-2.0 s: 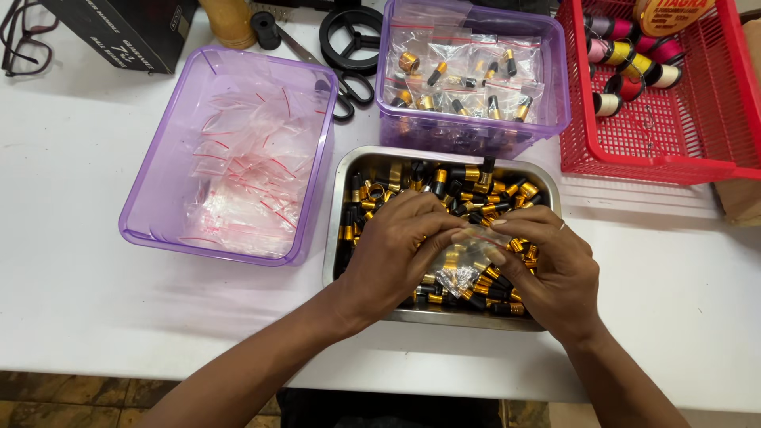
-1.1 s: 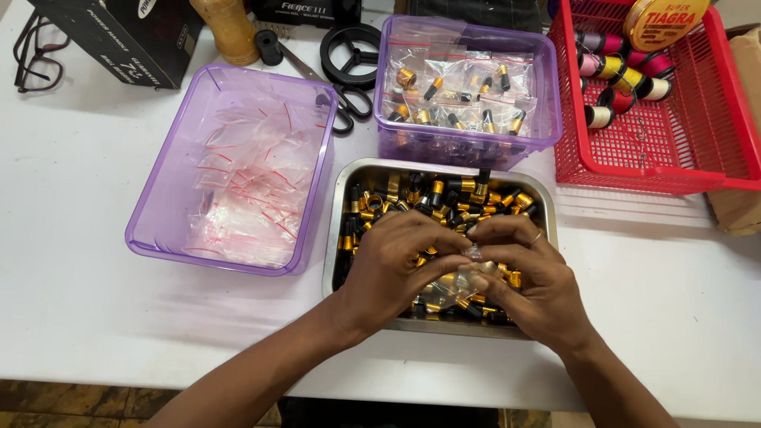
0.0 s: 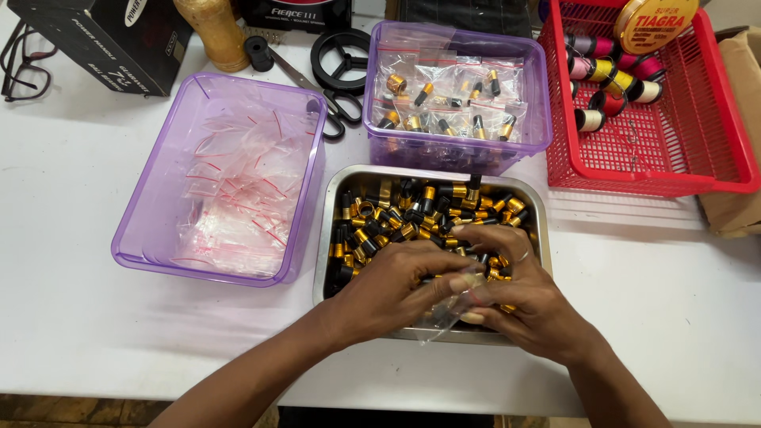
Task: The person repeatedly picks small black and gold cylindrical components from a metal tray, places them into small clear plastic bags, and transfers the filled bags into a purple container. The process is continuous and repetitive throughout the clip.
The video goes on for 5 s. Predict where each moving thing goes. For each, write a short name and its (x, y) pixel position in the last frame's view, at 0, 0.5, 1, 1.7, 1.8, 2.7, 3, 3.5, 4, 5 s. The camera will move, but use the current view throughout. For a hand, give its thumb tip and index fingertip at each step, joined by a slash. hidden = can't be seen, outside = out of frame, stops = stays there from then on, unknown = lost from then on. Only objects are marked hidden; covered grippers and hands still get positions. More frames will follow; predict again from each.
small clear zip bag: (452, 309) (449, 308) (445, 275) (418, 204) (419, 206) (432, 220) (443, 234) (449, 262) (452, 270) (457, 276)
black and gold cylindrical component: hidden hidden hidden hidden hidden (505, 255) (504, 258) (516, 251) (470, 272) hidden
left hand: (465, 281)/(479, 269) (463, 284)/(484, 276) (470, 296)/(475, 256) (419, 213)/(426, 186) (421, 213)/(429, 189) (440, 235)/(444, 199) (447, 256)/(454, 211) (458, 287)/(471, 236) (463, 291)/(475, 247) (454, 264)/(457, 259)
right hand: (466, 308)/(462, 306) (464, 310)/(458, 288) (474, 290)/(451, 272) (546, 226)/(549, 220) (537, 237)/(534, 225) (504, 267)/(499, 247) (503, 268)/(505, 253) (529, 254)/(542, 238) (487, 272)/(480, 258) (465, 276)/(462, 271)

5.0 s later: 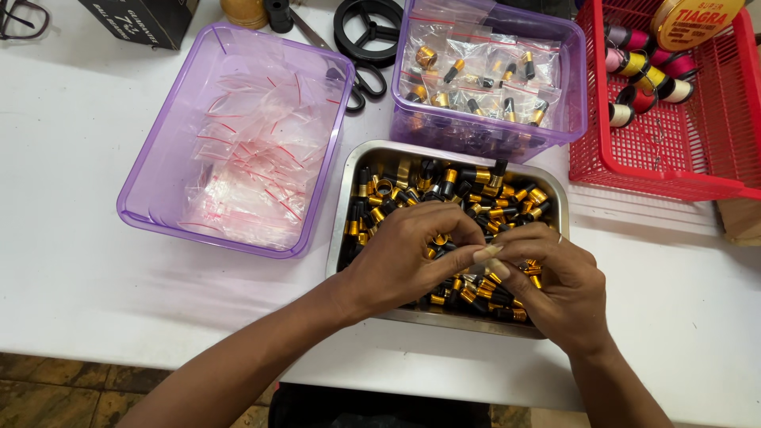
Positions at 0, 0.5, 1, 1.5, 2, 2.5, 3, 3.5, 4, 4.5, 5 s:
left hand: (486, 248)/(488, 244) (493, 254)/(478, 250) (493, 258)/(480, 254) (494, 253)/(476, 252) (492, 259)/(480, 255) (497, 262)/(479, 256) (498, 264)/(485, 258) (496, 261)/(475, 258) (496, 261)/(481, 254) (500, 265)/(480, 259) (495, 258)/(476, 252)
right hand: (491, 262)/(489, 257) (494, 261)/(496, 240) (490, 263)/(491, 261) (487, 262)/(490, 254) (488, 266)/(489, 264) (494, 267)/(493, 254) (493, 270)/(498, 258) (504, 270)/(501, 256) (491, 266)/(500, 265) (492, 273)/(501, 271) (490, 269)/(495, 258)

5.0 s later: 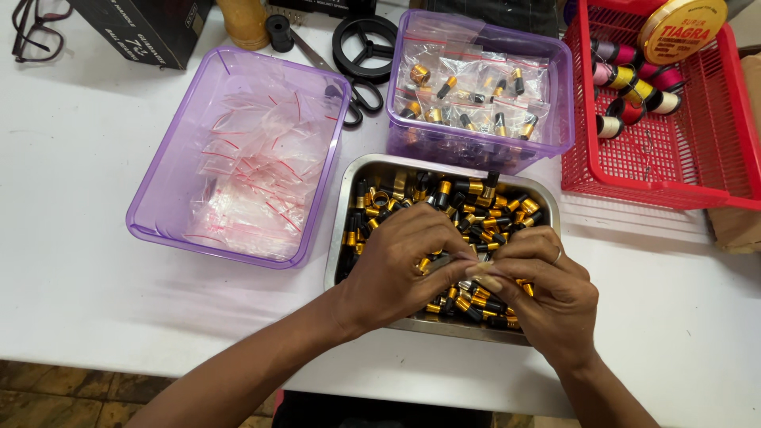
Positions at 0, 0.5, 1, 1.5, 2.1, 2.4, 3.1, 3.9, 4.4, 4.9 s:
small clear zip bag: (480, 270) (475, 270) (474, 268) (475, 266) (475, 264) (473, 266) (470, 269) (467, 225) (480, 189) (478, 95)
black and gold cylindrical component: hidden hidden hidden hidden hidden hidden hidden (483, 223) (492, 205) hidden
left hand: (483, 267)/(466, 261) (480, 269)/(465, 262) (479, 264)/(464, 260) (473, 256)/(458, 258) (473, 253)/(460, 255) (473, 258)/(463, 257) (476, 261)/(469, 257) (478, 254)/(468, 227) (441, 212)/(437, 180) (463, 248)/(458, 247)
right hand: (481, 277)/(485, 267) (491, 272)/(490, 263) (503, 261)/(503, 264) (498, 268)/(504, 256) (501, 263)/(506, 250) (503, 260)/(507, 265) (507, 265)/(493, 265) (486, 230)/(482, 231) (512, 217)/(520, 178) (508, 108)/(523, 88)

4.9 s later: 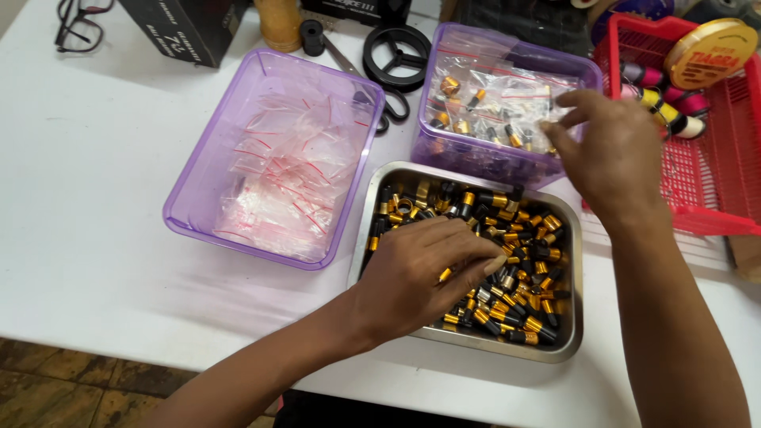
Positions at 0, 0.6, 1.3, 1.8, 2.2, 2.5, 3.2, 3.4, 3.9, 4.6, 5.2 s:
small clear zip bag: hidden hidden (270, 154) (489, 245) (508, 231) (522, 220) (505, 222) (495, 223) (470, 191) stops
left hand: (501, 260)/(496, 259) (246, 185)/(237, 155) (272, 148)/(248, 133) (496, 256)/(472, 230) (537, 226)/(530, 216) (511, 235)/(522, 191) (511, 244)/(520, 208) (511, 245)/(522, 203) (489, 200)/(492, 170) (485, 194)/(495, 166) (487, 193)/(500, 176)
right hand: (541, 123)/(558, 105) (566, 228)/(571, 210) (539, 254)/(542, 240) (491, 244)/(488, 239) (512, 231)/(497, 225) (532, 220)/(538, 171) (543, 224)/(535, 212) (533, 227)/(522, 228) (481, 242)/(477, 229) (461, 246)/(472, 234) (472, 260)/(467, 248)

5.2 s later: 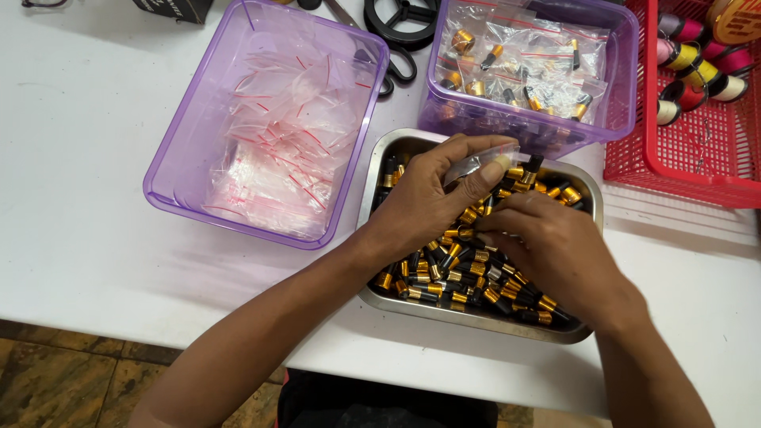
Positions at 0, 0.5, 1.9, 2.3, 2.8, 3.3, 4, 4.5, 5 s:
small clear zip bag: (480, 163) (496, 186) (519, 219) (510, 207) (509, 206) (513, 205) (512, 215) (511, 216) (511, 205)
black and gold cylindrical component: (480, 235) (552, 191) (522, 221) (510, 213) (509, 213) (512, 213) (510, 221) (511, 231) (499, 218)
left hand: (504, 166)/(517, 145) (516, 192)/(536, 177) (522, 204)/(516, 204) (511, 185)/(504, 192) (508, 181)/(501, 189) (515, 188)/(506, 198) (519, 198)/(508, 206) (523, 208)/(522, 191) (515, 188)/(505, 187)
right hand: (481, 239)/(476, 225) (572, 189)/(587, 186) (539, 208)/(553, 190) (534, 199)/(544, 203) (538, 195)/(540, 202) (528, 197)/(528, 202) (521, 203)/(520, 210) (520, 206)/(522, 203) (504, 217)/(504, 193)

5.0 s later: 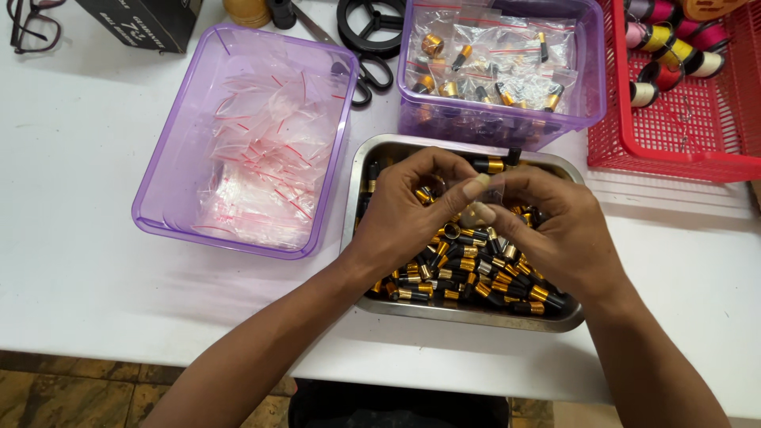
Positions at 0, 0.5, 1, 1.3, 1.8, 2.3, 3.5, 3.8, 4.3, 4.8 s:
small clear zip bag: (483, 200) (488, 190) (494, 180) (490, 192) (495, 182) (495, 178) (487, 67) (501, 64) stops
black and gold cylindrical component: (473, 214) (492, 192) (491, 195) (487, 199) (496, 191) (499, 191) hidden hidden hidden hidden
left hand: (482, 183)/(475, 183) (471, 178)/(466, 162) (476, 177)/(470, 186) (484, 185)/(470, 196) (477, 178)/(470, 178) (483, 189)/(474, 169) (486, 195)/(476, 194) (495, 199)/(485, 198) (265, 132)/(292, 130) (309, 135)/(304, 124)
right hand: (480, 212)/(479, 189) (493, 198)/(494, 177) (509, 217)/(513, 124) (503, 190)/(495, 190) (510, 179)/(501, 178) (515, 176)/(505, 183) (468, 77)/(483, 89) (505, 78)/(498, 86) (549, 167)/(552, 172) (537, 178)/(538, 180)

